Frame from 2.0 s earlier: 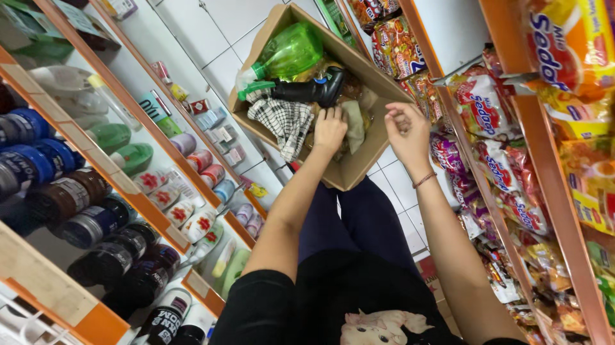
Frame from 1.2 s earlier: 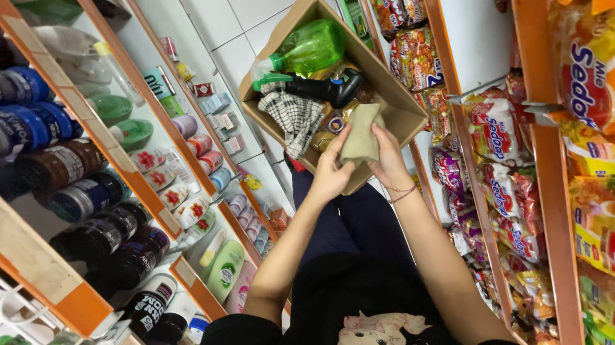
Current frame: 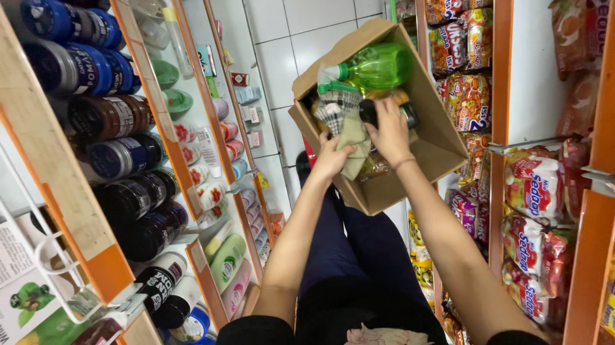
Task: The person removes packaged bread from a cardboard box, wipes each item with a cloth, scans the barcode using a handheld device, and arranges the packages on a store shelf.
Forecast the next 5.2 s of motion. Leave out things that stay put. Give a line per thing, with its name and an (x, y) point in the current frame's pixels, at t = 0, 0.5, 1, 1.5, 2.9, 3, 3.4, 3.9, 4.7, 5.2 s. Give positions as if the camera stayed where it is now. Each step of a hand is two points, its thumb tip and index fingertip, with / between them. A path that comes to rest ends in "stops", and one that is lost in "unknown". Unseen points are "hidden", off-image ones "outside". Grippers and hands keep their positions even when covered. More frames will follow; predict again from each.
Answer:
olive green cloth: (354, 142) (369, 173) (344, 158) (279, 149) outside outside outside hidden hidden (489, 293)
black and white checkered cloth: (335, 110) (354, 140) (376, 178) stops
black handheld barcode scanner: (389, 113) (410, 148) stops
small packaged bread: hidden (325, 120) (325, 120) (323, 123) outside outside outside outside outside outside
left hand: (354, 147)/(352, 136) (367, 182)/(364, 175) (338, 174)/(343, 165) (266, 154)/(279, 144) outside outside (574, 249)/(589, 243) outside outside (418, 256)/(444, 237)
right hand: (366, 126)/(374, 102) (389, 163)/(391, 143) (363, 136)/(357, 122) (336, 134)/(335, 127) outside outside outside outside outside outside

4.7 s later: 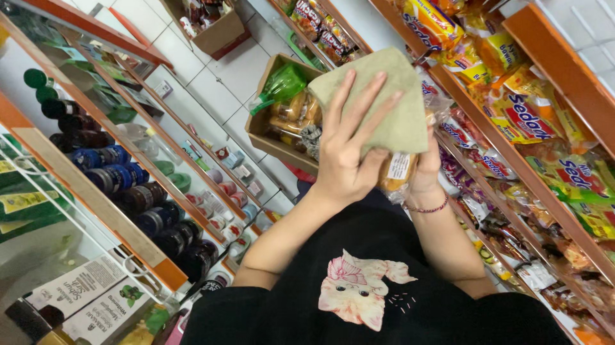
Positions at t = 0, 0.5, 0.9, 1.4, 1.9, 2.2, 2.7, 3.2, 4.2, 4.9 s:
olive green cloth: (377, 103) (296, 138) (282, 105) (281, 106) (281, 106) (281, 106) (281, 106) hidden hidden hidden
black and white checkered cloth: (311, 140) (311, 140) (311, 140) (294, 134) (292, 135) (283, 83) (295, 74) (285, 113) (308, 78) (293, 87)
small packaged bread: (404, 158) (394, 108) (363, 122) (363, 127) (355, 120) (343, 127) (358, 124) (357, 97) (365, 127) (378, 122)
left hand: (388, 151)/(398, 105) (315, 165)/(315, 143) (307, 128)/(296, 103) (329, 147)/(293, 135) (311, 156)/(281, 142) (332, 141)/(308, 101) (323, 134)/(320, 103) (285, 147)/(308, 119) (343, 136)/(327, 105) (307, 121)/(302, 87)
right hand: (433, 124)/(399, 98) (446, 95)/(399, 75) (392, 103)/(364, 96) (388, 108)/(366, 106) (370, 117)/(365, 97) (345, 129)/(337, 95) (374, 106)/(349, 92) (399, 80)/(346, 66) (382, 100)/(352, 83) (406, 102)/(375, 92)

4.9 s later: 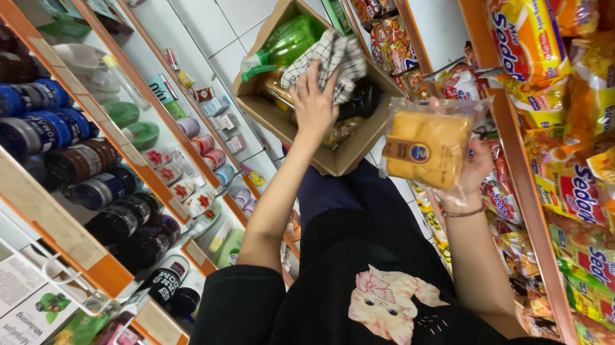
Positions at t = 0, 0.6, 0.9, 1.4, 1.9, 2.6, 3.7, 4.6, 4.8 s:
black and white checkered cloth: (329, 65) (319, 88) stops
black handheld barcode scanner: (360, 101) (362, 99) (362, 96) (321, 108) (361, 186) (362, 191) hidden (352, 110) (352, 110)
small packaged bread: (429, 147) (425, 138) (421, 132) (426, 105) (410, 90) (418, 92) (447, 141) outside outside
left hand: (331, 106)/(337, 63) (349, 111)/(351, 89) (362, 112)/(351, 109) (336, 146)/(331, 132) (359, 207)/(357, 178) (356, 214)/(355, 183) (412, 164)/(409, 115) outside outside
right hand: (478, 139)/(433, 103) (471, 129)/(438, 114) (486, 129)/(431, 105) (468, 121)/(421, 87) (457, 79)/(413, 61) (465, 81)/(423, 64) (468, 150)/(457, 124) outside outside

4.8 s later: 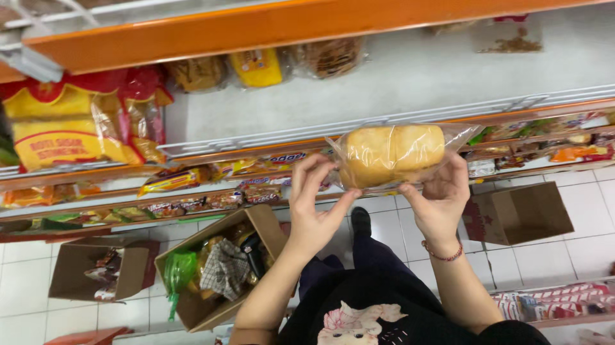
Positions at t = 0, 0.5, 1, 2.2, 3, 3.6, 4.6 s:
small packaged bread: (392, 155) (449, 66) (428, 55) (472, 94) hidden hidden hidden
small packaged bread: hidden hidden hidden hidden (200, 288) (205, 280) (200, 276)
left hand: (356, 193)/(335, 165) (395, 105)/(385, 79) (396, 93)/(392, 76) (355, 197)/(352, 185) (217, 283)/(214, 282) (207, 263)/(208, 266) (217, 296)/(189, 287)
right hand: (401, 184)/(437, 150) (445, 105)/(470, 84) (439, 93)/(450, 70) (411, 170)/(412, 162) (237, 261)/(235, 261) (237, 254)/(236, 255) (226, 277)/(215, 239)

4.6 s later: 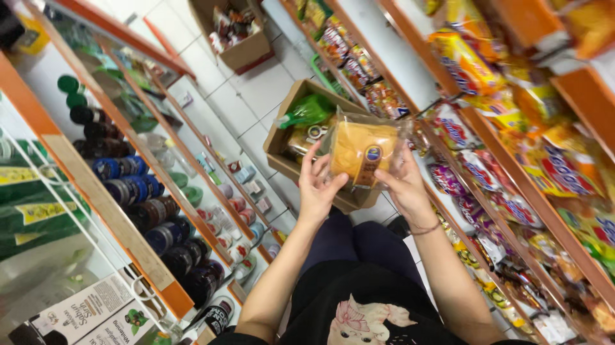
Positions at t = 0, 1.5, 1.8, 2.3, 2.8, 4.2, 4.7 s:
olive green cloth: hidden hidden hidden hidden hidden (320, 145) (334, 162)
black and white checkered cloth: (325, 130) (325, 130) (325, 130) (325, 130) (325, 130) (342, 158) (351, 189)
small packaged bread: (363, 152) outside outside outside outside hidden hidden
left hand: (345, 177)/(324, 147) outside outside outside outside (324, 170)/(326, 149) (342, 170)/(337, 162)
right hand: (374, 174)/(390, 132) outside outside outside outside (354, 159)/(354, 154) (337, 143)/(340, 134)

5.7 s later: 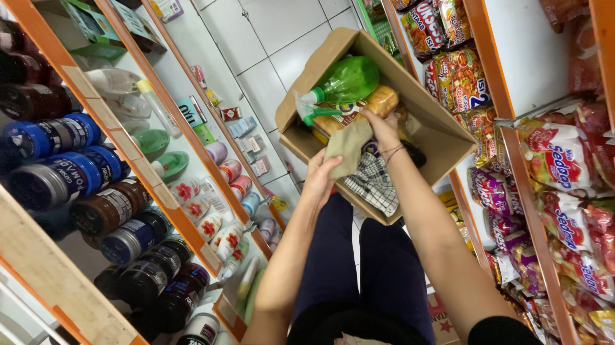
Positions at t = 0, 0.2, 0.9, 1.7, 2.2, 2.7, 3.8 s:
olive green cloth: (348, 146) (340, 156) (362, 165) outside outside outside (526, 295)
large pack of bread rolls: (356, 112) (361, 116) (442, 203) outside outside outside outside
left hand: (338, 158)/(343, 147) (334, 165)/(338, 148) (377, 202)/(355, 154) outside outside outside/(455, 335) outside/(470, 328)
right hand: (362, 110)/(372, 102) (362, 113)/(380, 103) (431, 208)/(477, 188) outside outside outside outside

